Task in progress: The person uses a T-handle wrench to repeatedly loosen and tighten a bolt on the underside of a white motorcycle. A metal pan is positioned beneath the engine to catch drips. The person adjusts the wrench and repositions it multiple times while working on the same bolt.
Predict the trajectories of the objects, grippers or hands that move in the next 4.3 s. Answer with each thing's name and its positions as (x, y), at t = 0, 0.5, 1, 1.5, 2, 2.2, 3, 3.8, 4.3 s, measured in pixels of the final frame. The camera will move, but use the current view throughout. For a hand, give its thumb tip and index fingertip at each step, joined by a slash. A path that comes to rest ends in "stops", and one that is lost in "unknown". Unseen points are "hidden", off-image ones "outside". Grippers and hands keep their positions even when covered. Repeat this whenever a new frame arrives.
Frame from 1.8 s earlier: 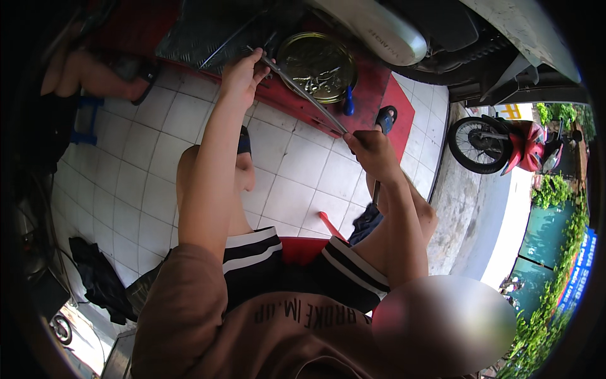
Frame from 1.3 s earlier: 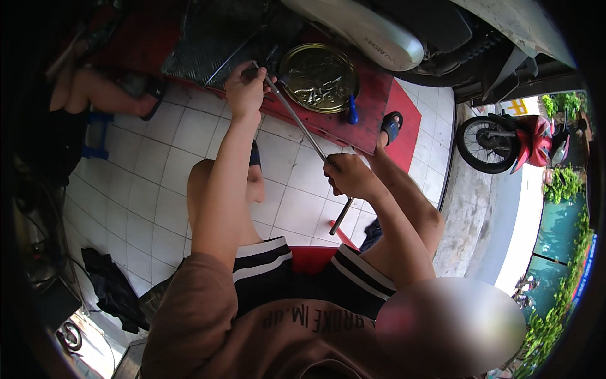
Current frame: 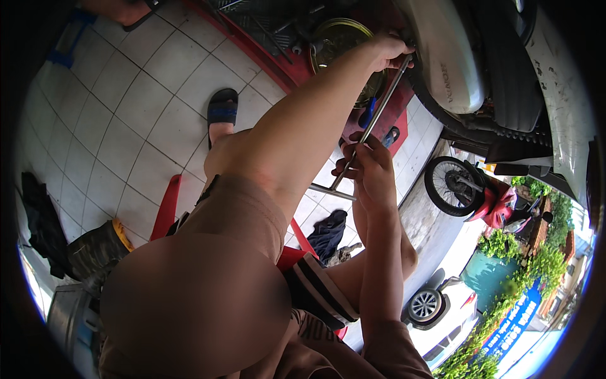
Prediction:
steel T-handle wrench: (372, 123) (376, 119) (371, 116) (354, 107) (354, 100) (343, 99) (361, 79) (385, 95) (372, 82)
left hand: (415, 48)/(412, 45) (413, 44)/(413, 42) (404, 47)/(405, 43) (387, 40)/(388, 29) (383, 36)/(386, 38) (380, 33)/(383, 33) (301, 139)/(292, 169) (345, 118)/(342, 124) (342, 180)/(345, 158)
right hand: (358, 145)/(352, 138) (364, 137)/(357, 132) (362, 134)/(357, 132) (353, 124)/(348, 125) (354, 120)/(350, 121) (345, 116)/(340, 117) (344, 85)/(341, 83) (365, 119)/(353, 116) (339, 97)/(334, 107)

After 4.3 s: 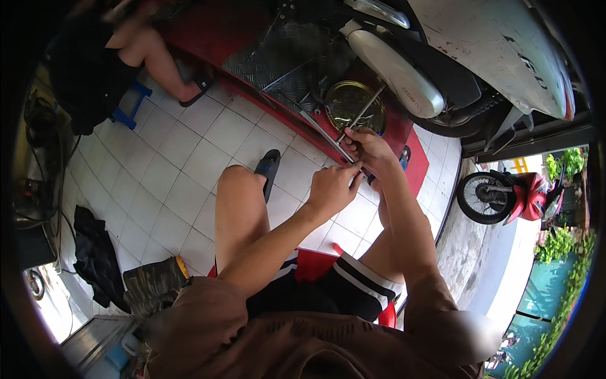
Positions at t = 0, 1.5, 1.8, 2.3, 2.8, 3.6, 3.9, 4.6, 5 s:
left hand: (359, 177)/(359, 164) (349, 173)/(348, 145) (344, 170)/(338, 137) (342, 167)/(331, 129) (351, 171)/(351, 136) (345, 154)/(337, 163) (350, 155)/(342, 162) (356, 151)/(356, 165) (354, 152)/(356, 163)
right hand: (346, 129)/(345, 136) (352, 119)/(352, 125) (353, 117)/(352, 122) (357, 116)/(356, 121) (360, 116)/(359, 122) (356, 125)/(353, 128) (357, 125)/(355, 129) (360, 126)/(360, 131) (359, 129)/(360, 137)

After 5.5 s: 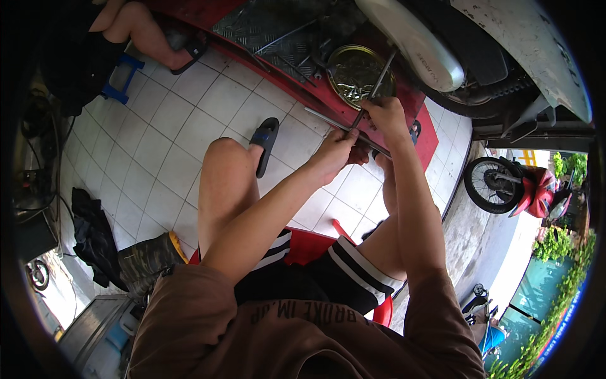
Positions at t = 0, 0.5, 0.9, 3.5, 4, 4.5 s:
steel T-handle wrench: (374, 91) (370, 94) (358, 87) hidden (377, 148) (423, 187)
left hand: (357, 128)/(363, 140) (342, 127)/(352, 137) (331, 128)/(334, 133) unknown
right hand: (363, 102)/(367, 110) (351, 109)/(359, 106) (343, 110)/(342, 112) (387, 142)/(390, 140) (377, 143)/(375, 154) (403, 218)/(383, 232)

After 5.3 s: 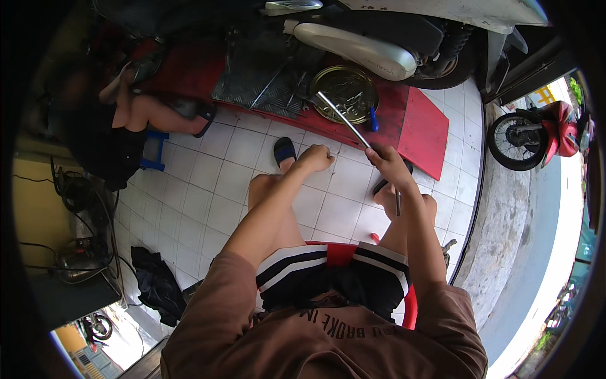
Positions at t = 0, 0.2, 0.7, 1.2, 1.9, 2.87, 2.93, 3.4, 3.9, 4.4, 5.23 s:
steel T-handle wrench: (361, 138) (361, 131) (386, 124) (358, 123) (366, 123) (362, 125) (359, 127) (345, 136) (334, 125) (340, 118) (320, 119)
small steel bolt: hidden hidden hidden (318, 87) (332, 76) (327, 77) (328, 76) (337, 75) (316, 62) hidden hidden
left hand: (334, 160)/(329, 159) (328, 128)/(329, 126) (339, 111)/(339, 110) (320, 91)/(323, 90) (329, 82)/(331, 79) (331, 82)/(333, 84) (330, 81)/(331, 82) (341, 90)/(337, 85) (324, 71)/(321, 70) (331, 57)/(328, 58) (327, 53)/(320, 50)
right hand: (367, 151)/(371, 159) (366, 135)/(369, 136) (386, 132)/(390, 135) (365, 129)/(370, 140) (372, 130)/(380, 146) (367, 131)/(370, 148) (366, 132)/(367, 148) (350, 143)/(342, 155) (337, 144)/(327, 140) (340, 132)/(332, 128) (309, 143)/(306, 146)

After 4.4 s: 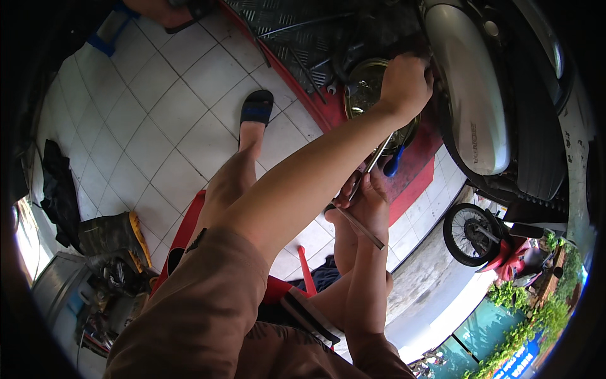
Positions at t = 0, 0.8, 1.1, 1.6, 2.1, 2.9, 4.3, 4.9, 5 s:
steel T-handle wrench: (381, 152) (358, 137) (371, 106) (368, 86) (369, 89) (366, 87) (366, 92) (373, 101) (373, 101)
left hand: (431, 71)/(426, 67) (429, 61)/(422, 47) (359, 60)/(346, 52) (260, 101)/(265, 119) (273, 149)/(258, 109) (190, 199)/(186, 195) (293, 181)/(291, 140) (315, 193)/(316, 143) (311, 197)/(314, 149)
right hand: (368, 171)/(358, 152) (323, 167)/(312, 162) (328, 134)/(316, 142) (315, 114)/(303, 122) (324, 115)/(313, 122) (324, 102)/(314, 108) (347, 102)/(331, 103) (362, 101)/(346, 103) (362, 101)/(347, 102)

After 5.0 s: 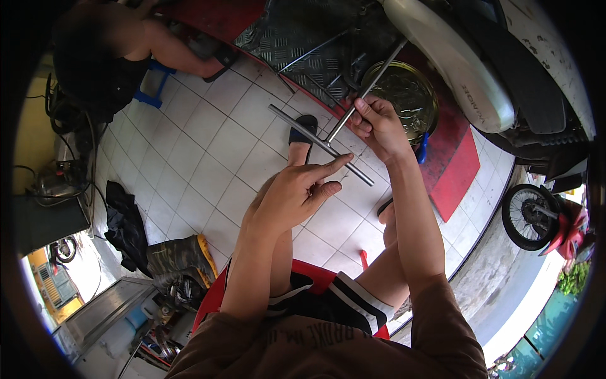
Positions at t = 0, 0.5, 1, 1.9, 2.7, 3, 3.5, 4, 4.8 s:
steel T-handle wrench: (364, 96) (364, 94) (356, 91) (356, 98) (406, 162) (426, 170) (424, 155) (412, 142) (407, 144)
small steel bolt: hidden hidden hidden hidden hidden hidden (361, 102) (348, 83) (348, 78)
left hand: (334, 181)/(330, 144) (337, 161)/(334, 162) (325, 135)/(331, 127) (331, 138)/(336, 152) (367, 123)/(365, 118) (377, 119)/(374, 114) (370, 106)/(367, 105) (358, 77)/(357, 81) (347, 72)/(347, 73)
right hand: (357, 99)/(348, 103) (362, 93)/(352, 97) (360, 93)/(350, 93) (360, 90)/(350, 101) (413, 175)/(419, 181) (426, 173)/(428, 183) (435, 165)/(436, 175) (424, 155)/(428, 166) (418, 153)/(418, 161)

